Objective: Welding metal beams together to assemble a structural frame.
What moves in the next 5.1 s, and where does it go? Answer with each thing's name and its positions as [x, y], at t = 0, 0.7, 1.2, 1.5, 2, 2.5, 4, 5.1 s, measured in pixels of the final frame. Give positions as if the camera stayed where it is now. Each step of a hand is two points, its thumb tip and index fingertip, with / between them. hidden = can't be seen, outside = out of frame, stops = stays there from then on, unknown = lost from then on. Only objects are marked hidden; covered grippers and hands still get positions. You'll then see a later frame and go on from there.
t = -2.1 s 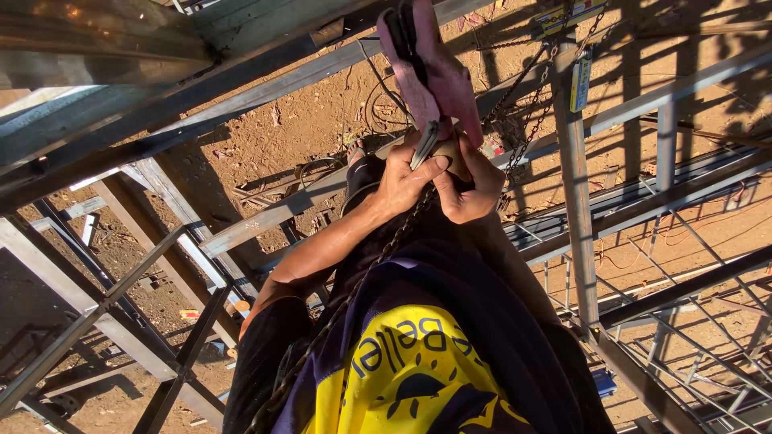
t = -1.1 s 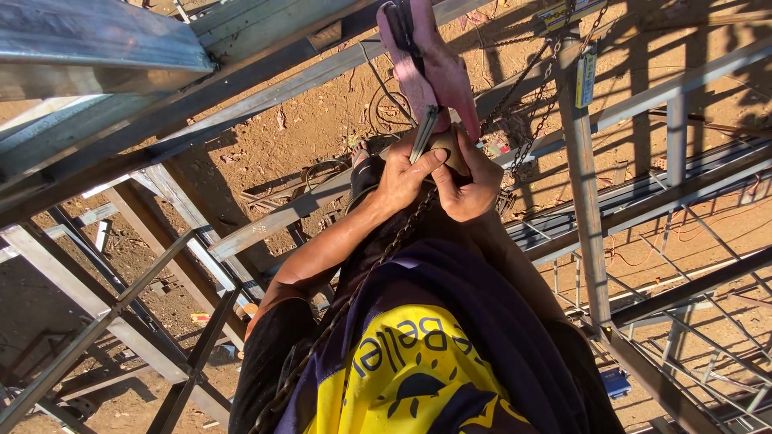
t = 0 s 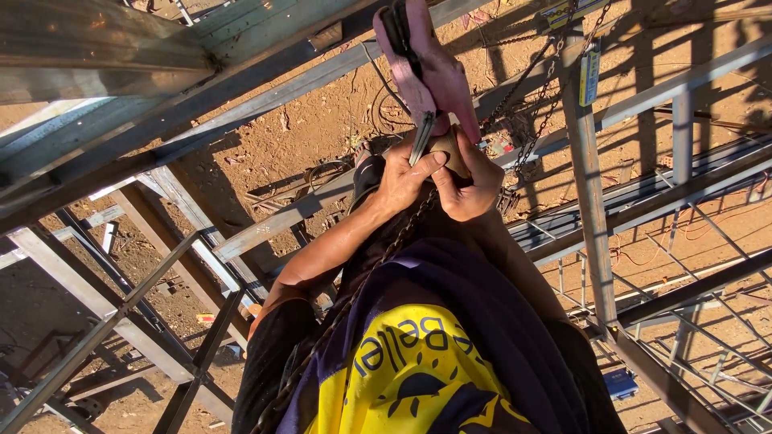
pink electrode holder: [432, 84] [435, 86] [433, 90] [440, 86] [438, 90] [435, 103] [767, 35] hidden
bundle of grey welding rods: [421, 139] [420, 137] [413, 142] [414, 132] [419, 136] [416, 150] [529, 290] [538, 233]
left hand: [443, 155]/[441, 166] [445, 155]/[440, 166] [446, 158]/[440, 168] [443, 154]/[436, 165] [454, 154]/[445, 167] [445, 162]/[439, 174] [579, 303]/[643, 261] [536, 239]/[537, 235]
right hand: [441, 156]/[451, 134] [442, 156]/[460, 130] [443, 160]/[460, 139] [442, 154]/[461, 133] [445, 156]/[460, 139] [442, 165]/[459, 142] [749, 231]/outside unknown

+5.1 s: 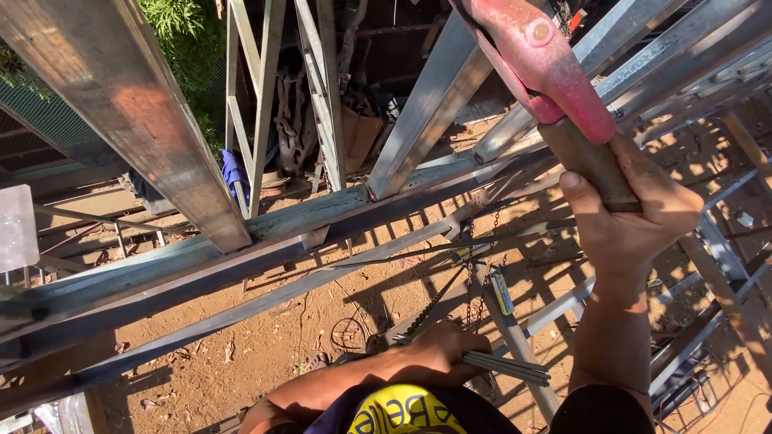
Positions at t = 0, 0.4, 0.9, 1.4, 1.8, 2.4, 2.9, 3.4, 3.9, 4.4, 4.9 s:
pink electrode holder: [557, 92] [568, 85] [575, 81] [569, 93] [573, 86] [575, 92] [566, 99] [577, 80] [565, 98] [581, 83] [583, 83]
right hand: [577, 165]/[607, 128] [582, 161]/[623, 120] [588, 163]/[626, 125] [582, 172]/[624, 129] [587, 162]/[633, 120] [585, 167]/[628, 127] [581, 177]/[620, 132] [588, 160]/[625, 115] [582, 176]/[627, 141] [590, 162]/[631, 123] [592, 162]/[633, 125]

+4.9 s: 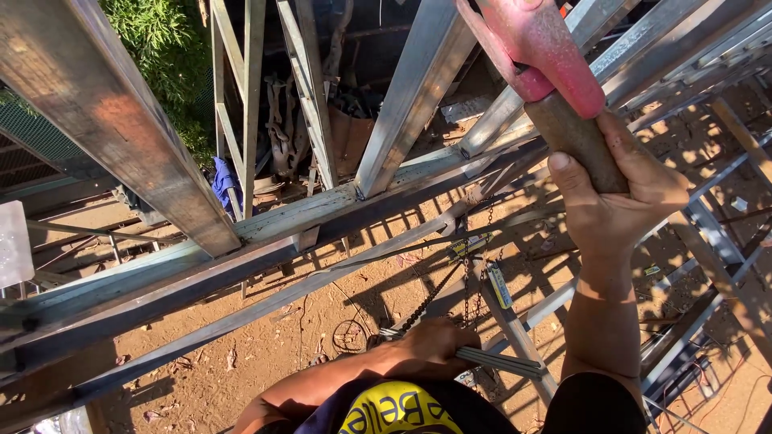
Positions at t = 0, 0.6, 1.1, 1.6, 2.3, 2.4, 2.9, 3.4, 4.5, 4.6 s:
pink electrode holder: [550, 72] [545, 86] [550, 79] [552, 86] [537, 95] [544, 91] [550, 93] [557, 92] stops
right hand: [563, 149]/[601, 111] [563, 165]/[600, 125] [564, 156]/[605, 115] [563, 162]/[609, 118] [551, 165]/[591, 125] [556, 161]/[600, 121] [562, 161]/[588, 129] [560, 157]/[592, 119] [560, 159]/[599, 119] [563, 159]/[601, 118]

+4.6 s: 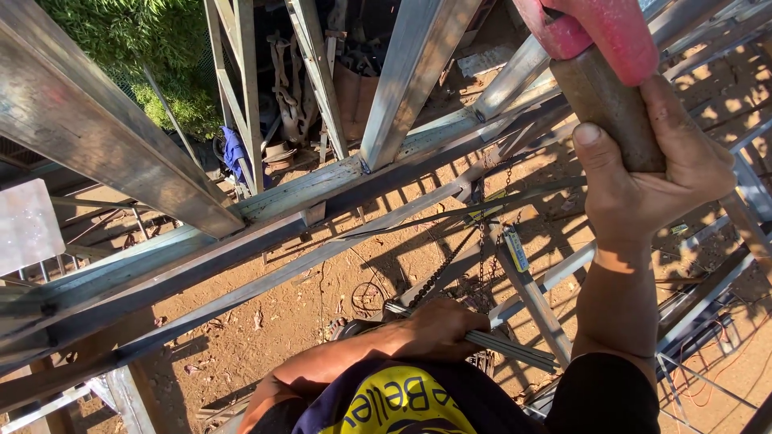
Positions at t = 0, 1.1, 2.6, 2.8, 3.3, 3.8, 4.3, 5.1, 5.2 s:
pink electrode holder: [586, 39] [589, 39] [568, 134] [623, 204] [522, 246] [596, 240] [407, 261] [361, 290] [368, 285]
bundle of grey welding rods: [480, 339] [482, 341] [467, 329] [410, 280] [329, 340] [327, 363] [348, 342] [304, 369] [306, 366]
left hand: [486, 342]/[482, 342] [489, 346]/[480, 344] [474, 333]/[476, 335] [405, 301]/[404, 298] [323, 353]/[316, 350] [330, 382]/[332, 392] [348, 357]/[352, 359] [306, 393]/[311, 392] [311, 385]/[314, 390]
right hand: [589, 125]/[639, 71] [590, 126]/[644, 68] [576, 220]/[602, 197] [572, 258]/[571, 230] [496, 286]/[507, 285] [565, 249]/[593, 244] [404, 276]/[409, 254] [361, 293]/[358, 276] [367, 293]/[364, 275]

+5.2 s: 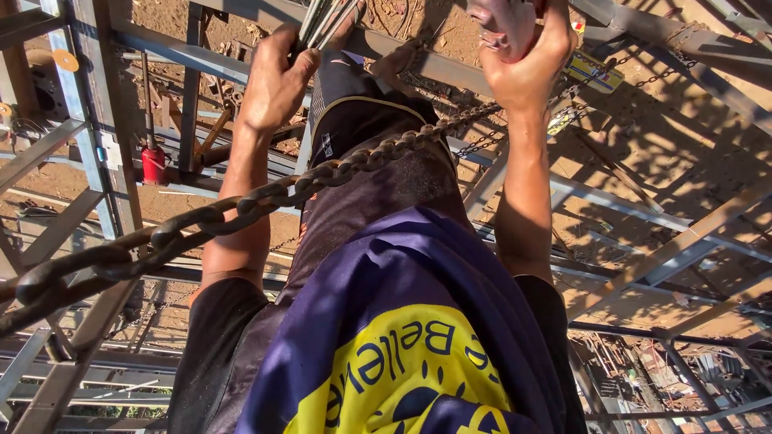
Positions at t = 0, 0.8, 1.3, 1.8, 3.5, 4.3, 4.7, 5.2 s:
pink electrode holder: [507, 24] [627, 110] [589, 89] [556, 90] [566, 152] [562, 272] [561, 308] [570, 282]
bundle of grey welding rods: [321, 22] outside outside outside [456, 16] [329, 84] [359, 87] [538, 54]
single grey welding rod: hidden hidden outside [456, 21] [539, 69] hidden hidden [674, 293]
left hand: [308, 52]/[308, 62] outside outside outside outside [338, 6]/[334, 31] [397, 19]/[371, 44] [515, 87]/[479, 93]
right hand: [491, 34]/[524, 2] [551, 92]/[557, 96] [538, 69]/[597, 57] [581, 72]/[590, 53] [523, 138]/[574, 132] unknown

